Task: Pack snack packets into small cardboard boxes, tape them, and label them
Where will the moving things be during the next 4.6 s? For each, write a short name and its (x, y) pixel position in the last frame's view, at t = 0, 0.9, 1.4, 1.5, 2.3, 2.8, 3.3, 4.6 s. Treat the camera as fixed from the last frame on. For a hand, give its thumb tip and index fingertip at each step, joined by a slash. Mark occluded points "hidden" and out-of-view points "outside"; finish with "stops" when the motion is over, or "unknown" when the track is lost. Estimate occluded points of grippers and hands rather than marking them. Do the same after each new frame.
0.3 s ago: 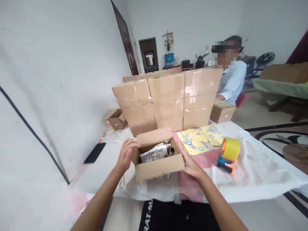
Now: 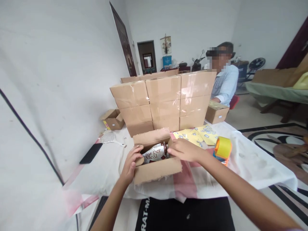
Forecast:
small cardboard box with tape-covered flaps: (156, 158) (161, 156) (162, 158) (163, 158) (167, 162) (170, 156) (173, 155) (171, 158)
orange and blue tape dispenser: (222, 151) (222, 151) (222, 151) (222, 151) (222, 151) (218, 157) (216, 166) (223, 170)
left hand: (134, 162)/(143, 158) (148, 163)/(150, 162) (149, 162)/(152, 161) (150, 163)/(153, 162) (156, 171)/(158, 154) (157, 150)/(157, 138) (194, 171)/(190, 159) (187, 184)/(186, 188)

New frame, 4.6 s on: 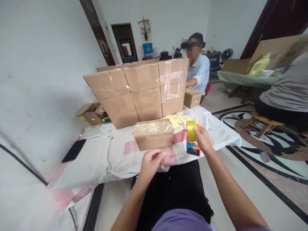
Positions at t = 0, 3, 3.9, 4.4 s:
orange and blue tape dispenser: (193, 137) hidden (173, 119) (173, 119)
left hand: (166, 151)/(166, 155) (136, 139)/(136, 139) (144, 161)/(148, 164) (149, 153)/(150, 156)

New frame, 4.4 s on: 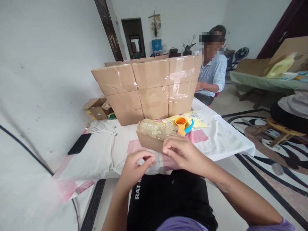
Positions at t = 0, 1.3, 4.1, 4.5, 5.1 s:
left hand: (154, 157)/(155, 160) (149, 137)/(147, 130) (155, 142)/(159, 139) (156, 144)/(159, 139) (157, 141)/(159, 134)
right hand: (164, 149)/(166, 155) (158, 124)/(164, 121) (191, 122)/(191, 121) (190, 119)/(191, 120) (194, 118)/(196, 120)

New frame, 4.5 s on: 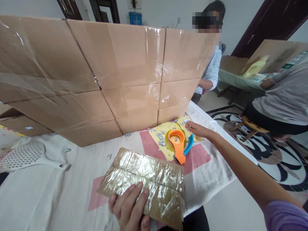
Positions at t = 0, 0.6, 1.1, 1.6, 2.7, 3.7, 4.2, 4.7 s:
small cardboard box with tape-covered flaps: (143, 186) (146, 180) (148, 180) stops
small blue-edged label sticker: (188, 126) (203, 145) outside hidden outside outside outside outside
left hand: (145, 214)/(148, 191) (146, 205)/(148, 183) outside unknown
right hand: (186, 129)/(187, 129) (204, 144)/(205, 144) outside unknown

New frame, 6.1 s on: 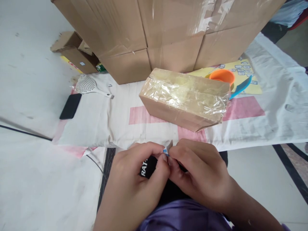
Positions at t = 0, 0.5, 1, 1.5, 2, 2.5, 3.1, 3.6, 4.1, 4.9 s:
small blue-edged label sticker: (167, 149) (169, 150) (175, 151) (172, 148) (173, 152) (175, 152) (178, 153) (186, 154) (202, 166) (214, 157)
left hand: (160, 156)/(169, 163) (162, 156)/(169, 160) (162, 154)/(168, 159) (165, 153)/(170, 158) (168, 155)/(172, 162) (168, 155)/(172, 163) (165, 156)/(168, 164) (173, 157)/(172, 167) (197, 161)/(204, 158) (209, 156)/(210, 161)
right hand: (170, 159)/(174, 172) (172, 158)/(173, 167) (180, 155)/(180, 162) (176, 155)/(175, 154) (178, 155)/(180, 163) (183, 154)/(184, 160) (188, 152)/(191, 159) (192, 150)/(197, 160) (204, 161)/(211, 168) (216, 163)/(214, 158)

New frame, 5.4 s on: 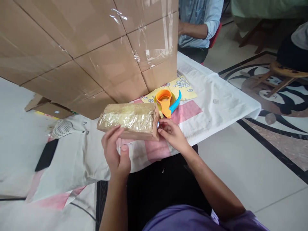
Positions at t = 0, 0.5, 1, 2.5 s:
small blue-edged label sticker: (158, 124) (185, 118) hidden hidden
left hand: (127, 144)/(127, 129) (131, 130)/(136, 121) (131, 131)/(137, 126) (133, 142)/(134, 133)
right hand: (160, 130)/(160, 122) (181, 114)/(186, 112) (187, 88)/(192, 84) (167, 124)/(167, 121)

